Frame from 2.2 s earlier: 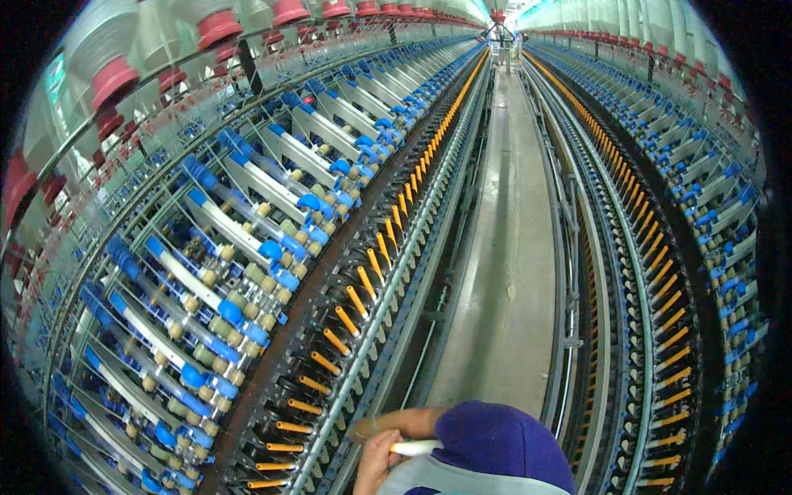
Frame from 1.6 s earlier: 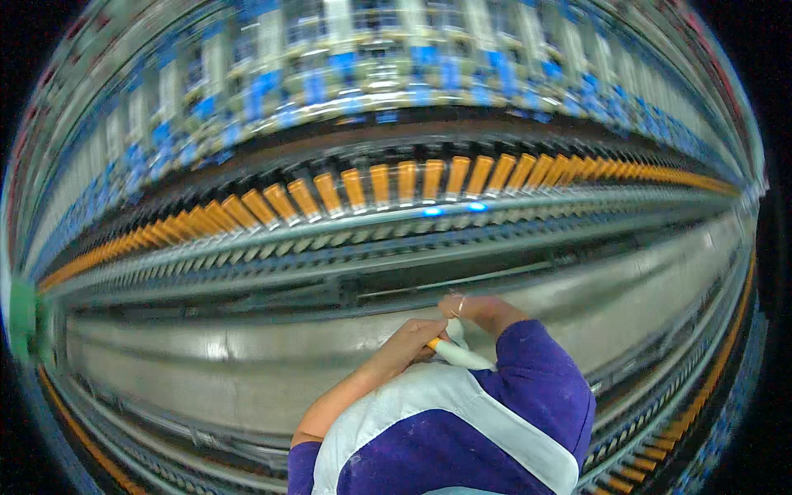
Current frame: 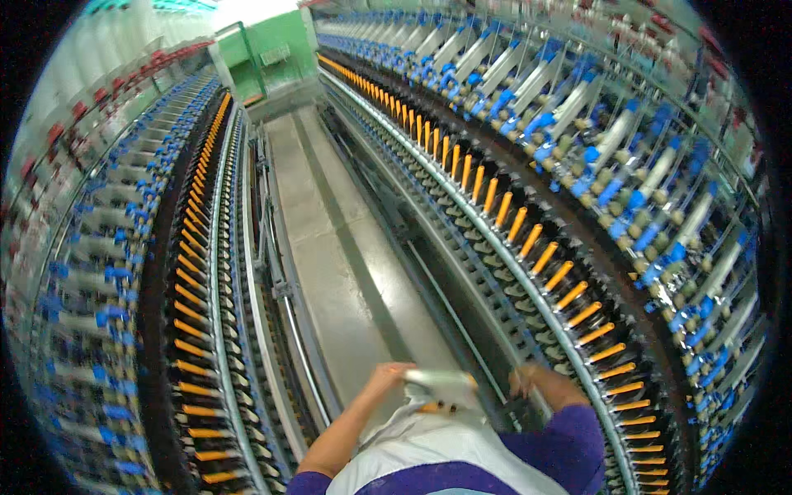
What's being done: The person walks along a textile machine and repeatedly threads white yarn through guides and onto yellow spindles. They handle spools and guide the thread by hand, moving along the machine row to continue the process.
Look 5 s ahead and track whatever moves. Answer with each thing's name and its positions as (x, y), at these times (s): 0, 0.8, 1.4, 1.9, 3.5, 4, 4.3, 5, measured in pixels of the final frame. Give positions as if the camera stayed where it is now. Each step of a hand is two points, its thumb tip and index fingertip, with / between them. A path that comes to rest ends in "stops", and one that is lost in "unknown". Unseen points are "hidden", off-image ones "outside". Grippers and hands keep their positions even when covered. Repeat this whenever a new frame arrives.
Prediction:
white yarn bobbin with yellow tube: (439, 380) (295, 195) (273, 148) (264, 126) (303, 68) (332, 62) (350, 58) (392, 54)
left hand: (403, 378)/(410, 373) (288, 199)/(286, 203) (257, 194)/(258, 198) (260, 128)/(261, 130) (299, 68)/(299, 69) (319, 65)/(318, 66) (356, 53)/(355, 55) (396, 51)/(394, 52)
right hand: (505, 390)/(512, 391) (423, 243)/(426, 247) (315, 124)/(317, 126) (328, 119)/(328, 122) (306, 85)/(307, 88) (332, 69)/(331, 70) (338, 67)/(339, 68) (379, 57)/(377, 59)

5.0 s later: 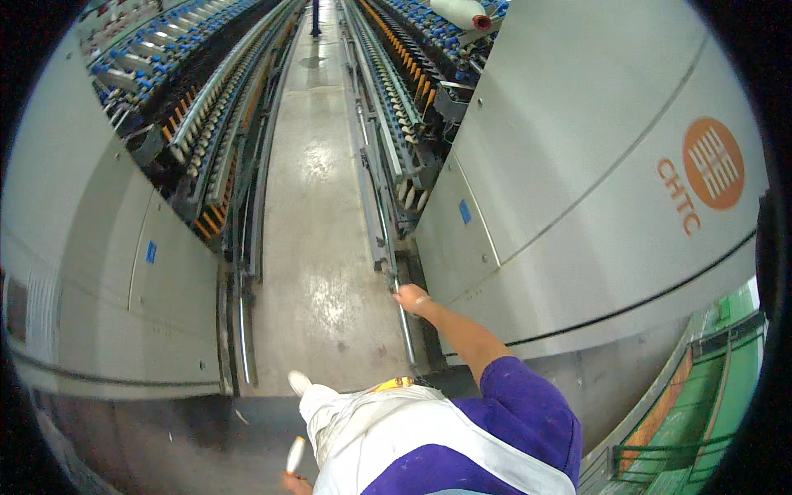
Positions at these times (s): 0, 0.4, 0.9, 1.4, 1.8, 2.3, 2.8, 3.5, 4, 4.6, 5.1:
white yarn bobbin with yellow tube: (295, 455) (219, 310) (322, 89) (310, 44) (316, 25) (316, 12) outside stops
left hand: (270, 461)/(281, 463) (208, 301)/(212, 309) (327, 80)/(329, 89) (313, 40)/(310, 45) (319, 23)/(315, 26) (318, 9)/(316, 14) (308, 6)/(309, 8) (328, 1)/(328, 1) outside (350, 2)/(350, 4) (346, 10)/(346, 11)
right hand: (394, 297)/(402, 298) (417, 323)/(419, 324) (395, 139)/(401, 140) (331, 97)/(335, 100) (341, 83)/(345, 85) (324, 47)/(328, 50) (333, 40)/(335, 41) (348, 2)/(348, 4) outside/(359, 2) outside/(348, 0) (349, 10)/(350, 10)

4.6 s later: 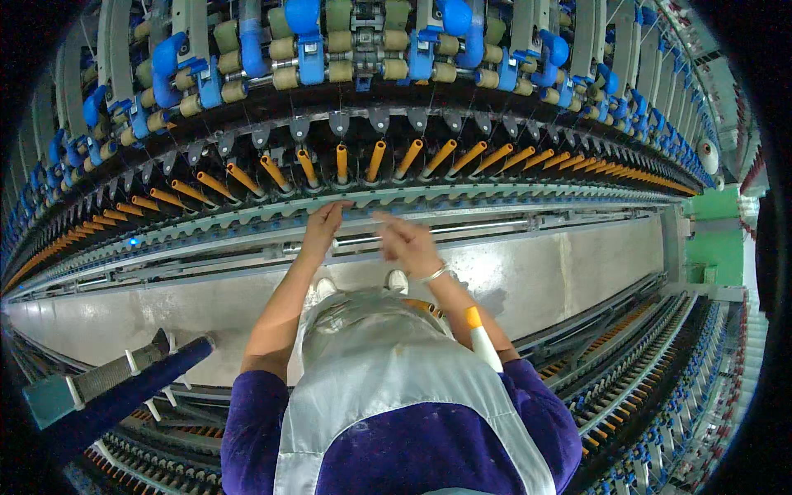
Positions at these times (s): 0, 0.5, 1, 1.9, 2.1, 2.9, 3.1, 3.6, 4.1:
left hand: (344, 208)/(350, 208) (309, 237)/(309, 235) (285, 209)/(292, 206) (370, 189)/(363, 175) (378, 197)/(365, 183) (322, 299)/(325, 294) (327, 242)/(330, 239) (347, 221)/(346, 214) (351, 141)/(352, 142)
right hand: (376, 247)/(377, 219) (387, 214)/(388, 212) (382, 187)/(387, 190) (444, 221)/(439, 218) (444, 243)/(439, 239) (370, 205)/(367, 203) (379, 208)/(372, 207) (353, 107)/(344, 113) (366, 117)/(358, 121)

